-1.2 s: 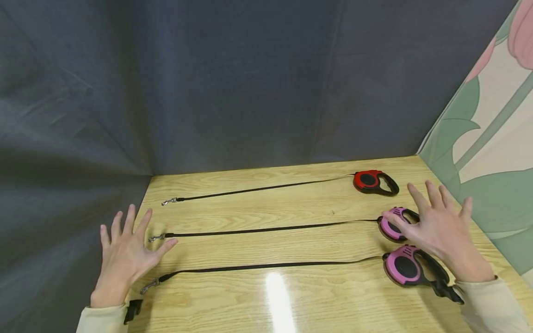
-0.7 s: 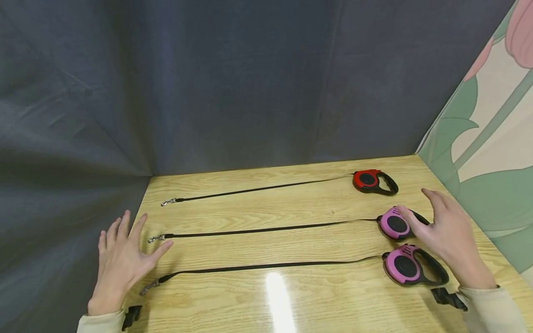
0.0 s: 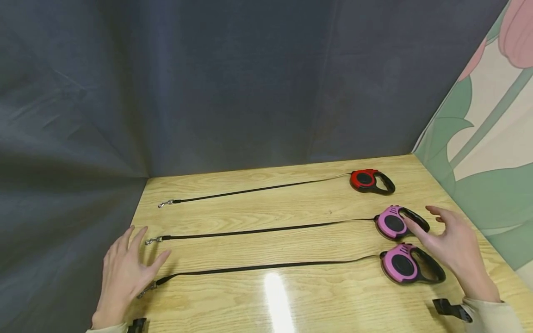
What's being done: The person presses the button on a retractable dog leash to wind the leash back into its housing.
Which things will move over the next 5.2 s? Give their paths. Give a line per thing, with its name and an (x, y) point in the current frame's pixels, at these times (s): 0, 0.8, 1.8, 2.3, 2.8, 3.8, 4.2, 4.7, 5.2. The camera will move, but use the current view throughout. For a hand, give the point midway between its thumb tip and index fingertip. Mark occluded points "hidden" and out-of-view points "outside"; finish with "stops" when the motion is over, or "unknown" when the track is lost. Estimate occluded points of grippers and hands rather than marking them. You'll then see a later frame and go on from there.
pink retractable dog leash: (403, 265) (403, 265) (403, 265) (403, 265) (403, 265) (402, 248) (399, 240) (395, 228) (396, 218)
left hand: (164, 239) (167, 248) (169, 265) (167, 271) (165, 280) (159, 272) (156, 260) (143, 248) (134, 239)
right hand: (422, 214) (423, 222) (415, 242) (419, 246) (417, 248) (424, 232) (422, 223) (420, 213) (421, 209)

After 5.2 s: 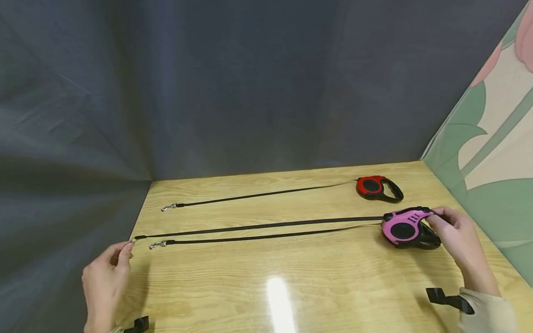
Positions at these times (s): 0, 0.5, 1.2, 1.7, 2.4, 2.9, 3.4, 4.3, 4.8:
pink retractable dog leash: (405, 228) (399, 228) (404, 230) (403, 227) (397, 214) (394, 215) (392, 216) (385, 216) (380, 217)
left hand: (136, 244) (136, 242) (136, 241) (136, 242) (143, 240) (143, 239) (144, 237) (148, 237) (149, 237)
right hand: (431, 218) (430, 219) (430, 219) (433, 214) (431, 205) (427, 205) (425, 206) (417, 208) (412, 208)

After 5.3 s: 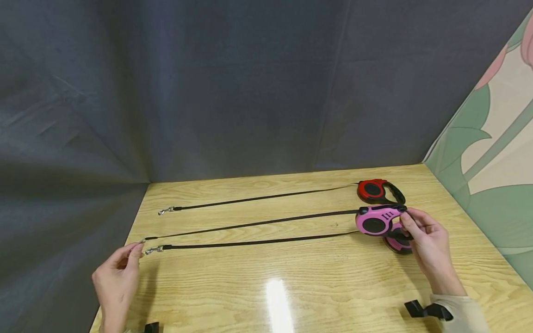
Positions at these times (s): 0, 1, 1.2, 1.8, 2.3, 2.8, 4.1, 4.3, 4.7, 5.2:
pink retractable dog leash: (376, 223) (370, 223) (370, 223) (366, 224) (366, 225) (364, 225) (362, 228) stops
left hand: (146, 243) (148, 243) (148, 243) (151, 243) (154, 243) (154, 243) (157, 244) stops
right hand: (409, 214) (403, 215) (403, 215) (397, 215) (397, 216) (395, 216) (390, 217) stops

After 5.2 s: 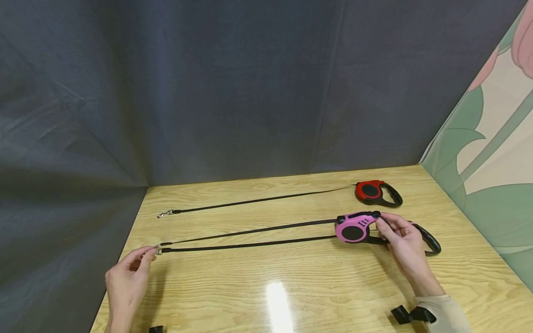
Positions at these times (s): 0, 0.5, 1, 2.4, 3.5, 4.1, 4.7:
pink retractable dog leash: (355, 229) (352, 230) (352, 231) (348, 233) (345, 234) stops
left hand: (160, 248) (162, 248) (165, 248) (168, 250) (172, 251) stops
right hand: (383, 219) (381, 219) (380, 220) (375, 221) (372, 222) stops

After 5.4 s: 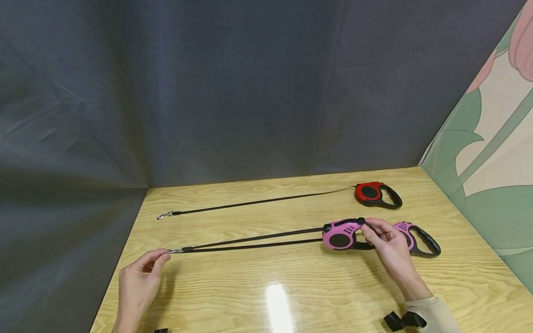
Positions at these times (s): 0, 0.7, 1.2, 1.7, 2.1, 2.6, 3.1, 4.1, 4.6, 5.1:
pink retractable dog leash: (341, 237) (339, 238) (337, 239) (335, 239) (335, 239) (332, 240) (331, 239) (324, 243) stops
left hand: (175, 252) (177, 253) (181, 253) (185, 253) (186, 254) (189, 254) (192, 253) (201, 255) (206, 254) (210, 254)
right hand: (368, 224) (364, 226) (362, 226) (360, 228) (360, 228) (357, 228) (357, 227) (348, 230) (345, 230) (344, 231)

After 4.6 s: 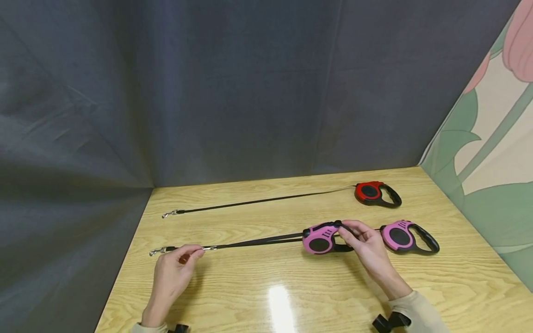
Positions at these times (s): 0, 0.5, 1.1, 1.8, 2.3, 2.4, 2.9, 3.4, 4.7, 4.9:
pink retractable dog leash: (321, 240) (320, 242) (316, 243) (314, 245) (311, 246) (311, 246) (310, 247) (308, 249) (304, 251) (303, 252)
left hand: (209, 251) (212, 251) (213, 251) (216, 252) (218, 253) (218, 253) (220, 252) (221, 253) (224, 255) (226, 256)
right hand: (344, 227) (343, 228) (339, 230) (336, 231) (334, 233) (333, 233) (332, 234) (329, 235) (327, 238) (325, 239)

